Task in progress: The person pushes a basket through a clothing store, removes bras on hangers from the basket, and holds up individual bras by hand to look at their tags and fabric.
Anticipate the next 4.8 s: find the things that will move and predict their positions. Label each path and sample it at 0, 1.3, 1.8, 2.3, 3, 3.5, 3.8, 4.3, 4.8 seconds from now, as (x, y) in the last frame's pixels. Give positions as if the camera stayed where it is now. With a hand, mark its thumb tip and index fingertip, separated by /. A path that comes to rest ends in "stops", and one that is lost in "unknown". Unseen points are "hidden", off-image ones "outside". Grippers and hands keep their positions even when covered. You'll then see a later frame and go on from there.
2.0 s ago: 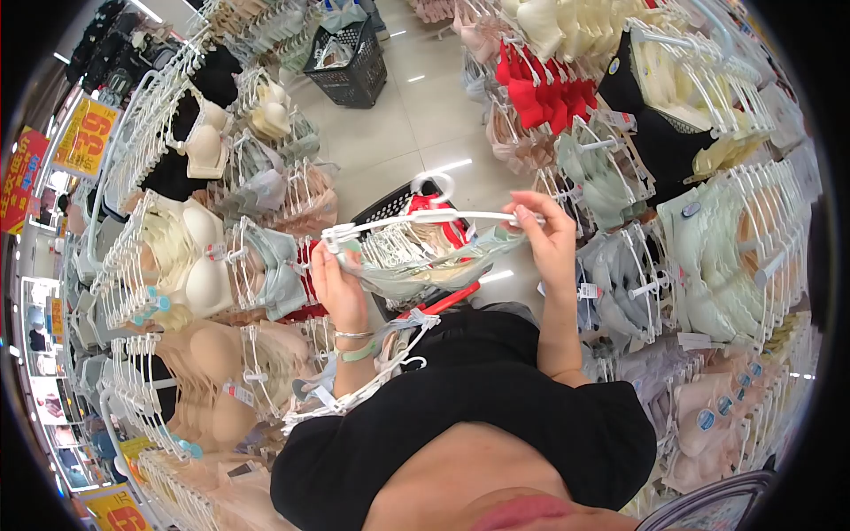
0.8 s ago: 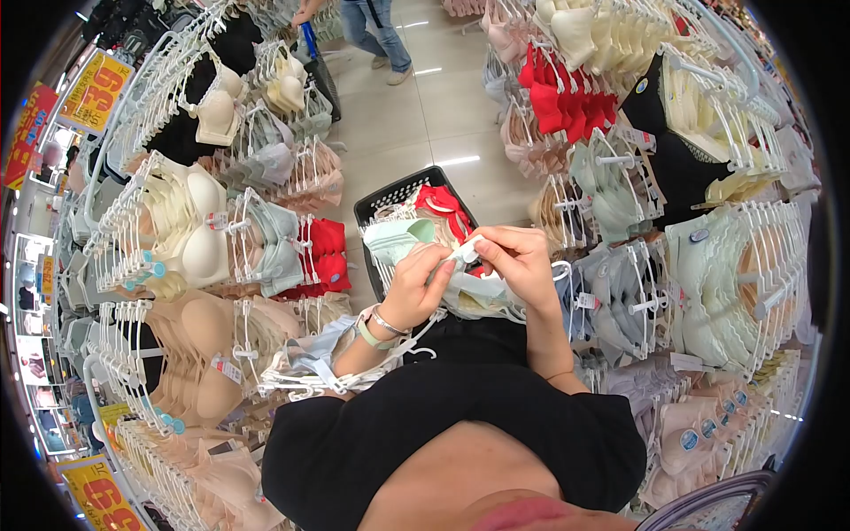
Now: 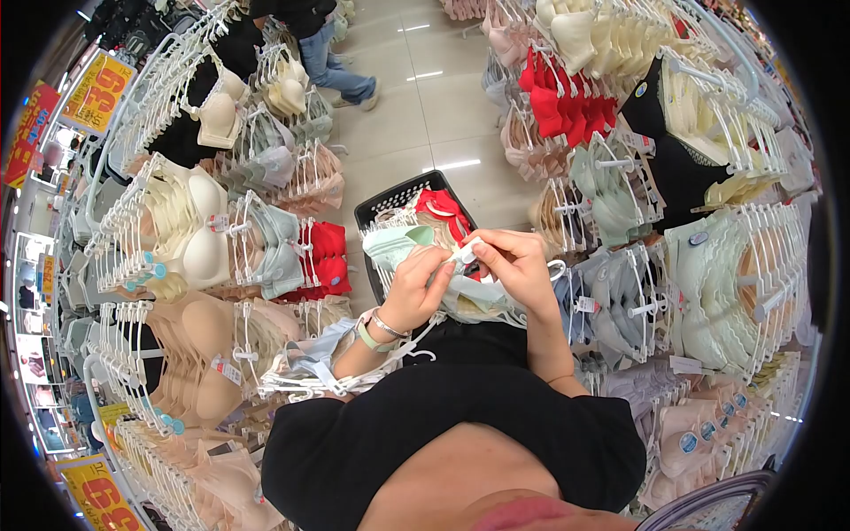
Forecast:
mint green bra on white hanger: (445, 268) (456, 242) (515, 272) (497, 265) (522, 273) (548, 278) (588, 230) (599, 192) (604, 181)
light blue lace bra on white hanger: (316, 349) (317, 366) (317, 355) (320, 361) (323, 356) (339, 347) (344, 346) (366, 333) (375, 322)
bunch of pale bras on white hangers: (332, 372) (359, 371) (339, 373) (341, 379) (345, 378) (355, 369) (363, 367) (375, 359) (384, 345)
left hand: (451, 268)/(451, 261) (342, 231)/(335, 214) (470, 263)/(477, 248) (469, 268)/(474, 256) (485, 273)/(488, 252) (477, 265)/(477, 240) (456, 250)/(458, 238) (453, 231)/(455, 225) (470, 217)/(474, 211)
right hand: (479, 246)/(470, 239) (529, 244)/(534, 218) (498, 269)/(500, 247) (502, 275)/(503, 267) (513, 278)/(512, 262) (581, 245)/(585, 238) (624, 233)/(625, 230) (621, 213)/(623, 211) (619, 211)/(621, 211)

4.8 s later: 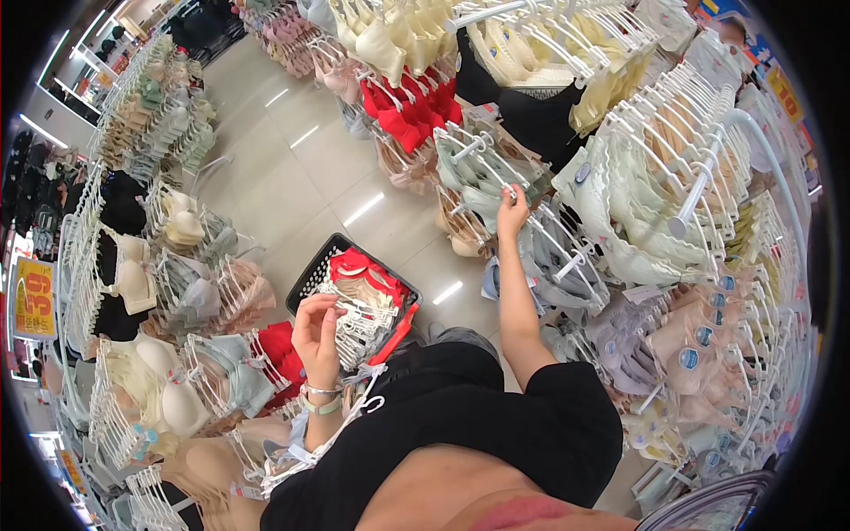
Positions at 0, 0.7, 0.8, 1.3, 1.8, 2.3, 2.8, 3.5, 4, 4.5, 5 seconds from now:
light blue lace bra on white hanger: (296, 435) hidden hidden hidden hidden (245, 340) (242, 341) (217, 359) (249, 414) (220, 328) (290, 335)
bunch of pale bras on white hangers: (312, 449) (298, 446) (297, 448) (280, 439) (257, 436) (239, 394) (259, 432) (301, 519) (295, 518) (282, 497) (235, 436)
left hand: (331, 311)/(332, 304) (335, 311)/(337, 304) (332, 311)/(334, 304) (293, 281)/(296, 277) (279, 291)/(284, 288) (348, 289)/(354, 285) (286, 321)/(299, 317) (270, 388)/(276, 373) (255, 387)/(257, 373) (211, 386)/(218, 367) (267, 337)/(296, 315)
right hand: (509, 189)/(511, 187) (493, 181)/(507, 175) (497, 179)/(510, 173) (334, 413)/(325, 402) (320, 420)/(321, 409) (310, 373)/(306, 375) (284, 384)/(283, 385) (232, 382)/(230, 382) (276, 378)/(287, 373) (272, 309)/(289, 310) (398, 248)/(411, 278)

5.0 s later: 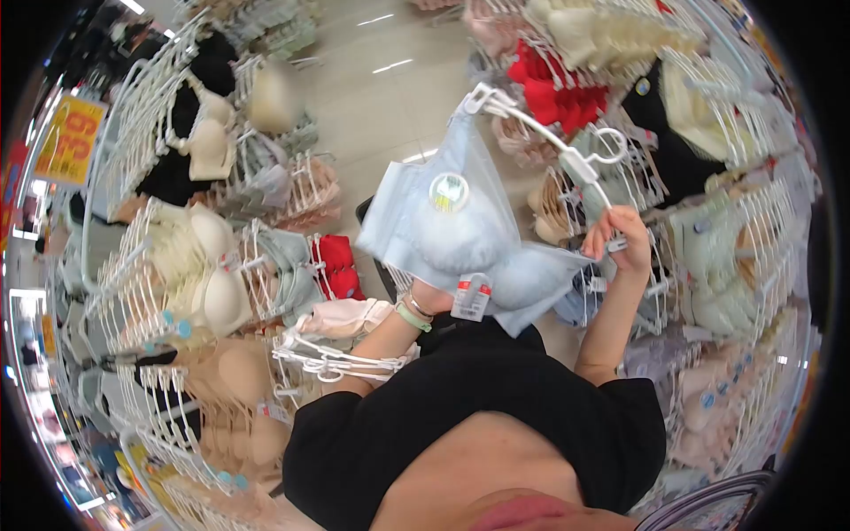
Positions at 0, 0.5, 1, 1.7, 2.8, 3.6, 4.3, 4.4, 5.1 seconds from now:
light blue lace bra on white hanger: (471, 246) (507, 271) (501, 287) (480, 299) (520, 380) (554, 462) (539, 456) (536, 450) (472, 310)
bunch of pale bras on white hangers: (339, 342) (348, 299) (349, 311) (353, 288) (432, 396) (497, 468) (480, 437) (465, 439) (341, 336)
left hand: (428, 240)/(473, 228) (463, 237)/(509, 250) (457, 257)/(497, 272) (459, 259)/(484, 271) (547, 381)/(548, 367) (572, 447)/(570, 449) (580, 465)/(575, 479) (576, 452)/(573, 468) (455, 276)/(486, 282)
right hand: (619, 211)/(611, 236) (621, 250)/(603, 263) (589, 293)/(586, 283) (555, 302)/(550, 295) (608, 379)/(607, 366) (612, 466)/(614, 459) (585, 477)/(586, 472) (592, 467)/(594, 461) (597, 299)/(598, 285)

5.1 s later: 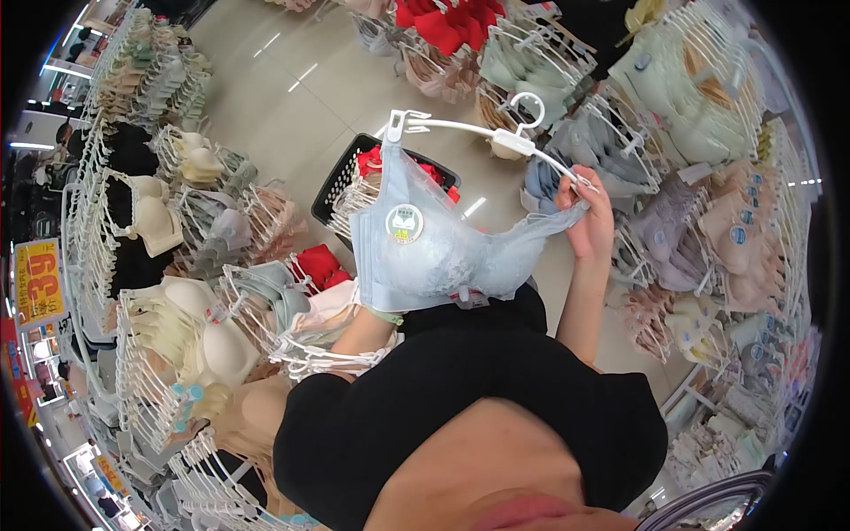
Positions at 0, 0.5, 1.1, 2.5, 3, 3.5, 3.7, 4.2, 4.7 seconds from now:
light blue lace bra on white hanger: (452, 252) (463, 144) (377, 47) (297, 10) (299, 5) (234, 54) (262, 86) (263, 83) (236, 76)
black shopping basket with red handle: (375, 196) (375, 193) (349, 170) (292, 124) (281, 119) (274, 112) stops
bunch of pale bras on white hangers: (329, 339) (333, 304) (296, 248) (237, 174) (232, 167) (223, 170) (216, 175) (206, 162) (178, 111)
left hand: (414, 225)/(453, 217) (433, 213)/(420, 200) (382, 180)/(382, 171) (295, 119)/(301, 112) (287, 111)/(288, 108) (267, 96)/(272, 98) (253, 103)/(263, 103) (244, 91)/(254, 86) (218, 69)/(230, 59)
right hand: (582, 185)/(576, 169) (542, 97)/(535, 85) (406, 4)/(409, 4) outside outside outside/(285, 0) (308, 17)/(301, 19) (322, 13)/(317, 15) (290, 36)/(290, 42)

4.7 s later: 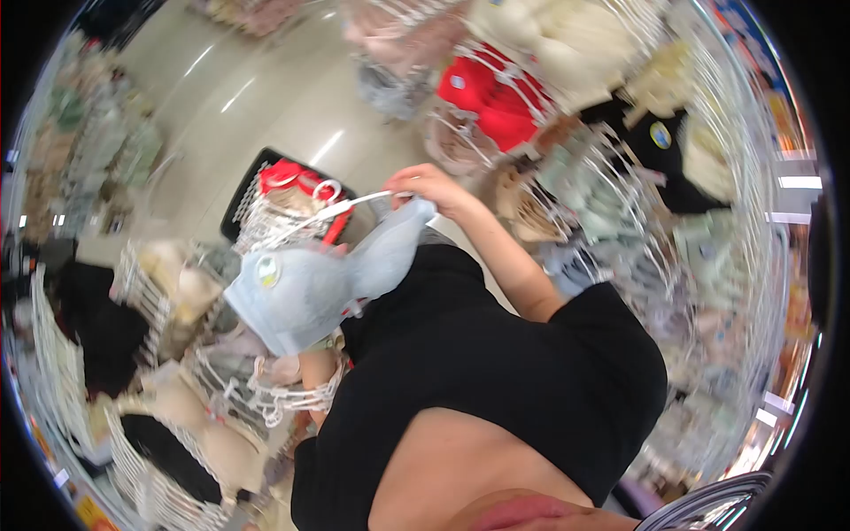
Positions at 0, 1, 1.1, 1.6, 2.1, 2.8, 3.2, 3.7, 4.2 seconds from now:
light blue lace bra on white hanger: (329, 276) (480, 278) (500, 279) (587, 287) (626, 303) (619, 309) (620, 326) (607, 334) (602, 333)
bunch of pale bras on white hangers: (282, 385) (441, 372) (467, 365) (564, 338) (632, 304) (605, 311) (599, 326) (583, 343) (580, 348)
left hand: (304, 279)/(316, 252) (471, 235)/(469, 208) (501, 236)/(504, 217) (603, 247)/(607, 247) (655, 290)/(643, 303) (636, 294)/(629, 307) (638, 300)/(635, 314) (626, 311)/(620, 307) (623, 322)/(617, 314)
right hand: (392, 185)/(386, 190) (518, 274)/(512, 270) (533, 277)/(529, 277) (603, 289)/(598, 288) (635, 310)/(626, 318) (645, 312)/(637, 309) (654, 321)/(648, 319) (638, 316)/(630, 319) (630, 314)/(622, 318)

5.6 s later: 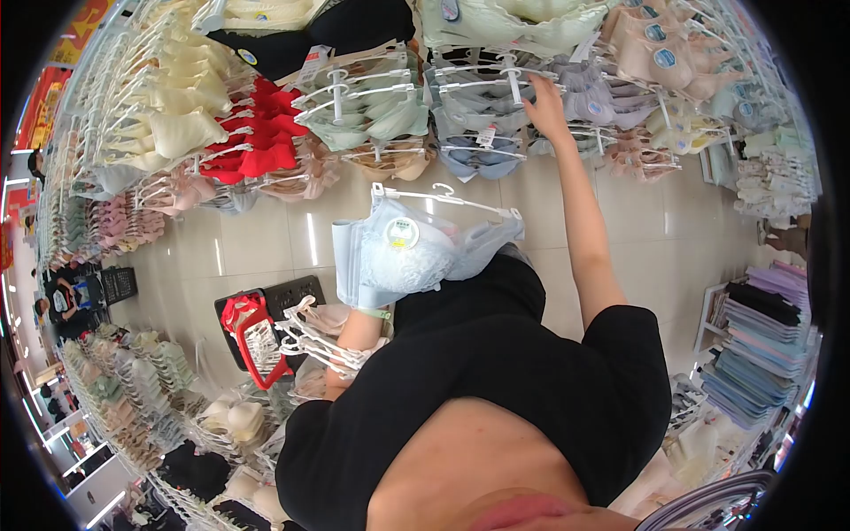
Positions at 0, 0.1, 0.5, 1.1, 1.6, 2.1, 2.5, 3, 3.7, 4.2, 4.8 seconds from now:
light blue lace bra on white hanger: (422, 252) (422, 253) (408, 254) (377, 256) (358, 265) (407, 248) (463, 211) (503, 177) (504, 131) (495, 117) (495, 117)
grey-blue bra on white hanger: (486, 104) (484, 101) (506, 144) (491, 155) (479, 239) (522, 211) (556, 228) (567, 176) (548, 155) (599, 204) (415, 247)
bunch of pale bras on white hangers: (325, 337) (325, 339) (325, 351) (290, 338) (255, 324) (268, 283) (306, 266) (360, 245) (382, 226) (377, 235) (347, 272)
left hand: (422, 241)/(438, 230) (412, 241)/(433, 231) (401, 249)/(415, 235) (380, 247)/(392, 234) (305, 230)/(362, 229) (346, 185)/(418, 216) (401, 144)/(439, 157) (448, 125)/(467, 131) (436, 114)/(444, 120) (458, 131)/(480, 135) (435, 160)/(469, 157)
right hand: (525, 96)/(531, 77) (515, 100)/(518, 84) (523, 123)/(539, 126) (516, 122)/(528, 138) (470, 211)/(481, 229) (543, 230)/(525, 235) (567, 196)/(567, 197) (574, 146)/(573, 148) (563, 116)/(562, 122) (623, 190)/(624, 189) (563, 238)/(565, 225)

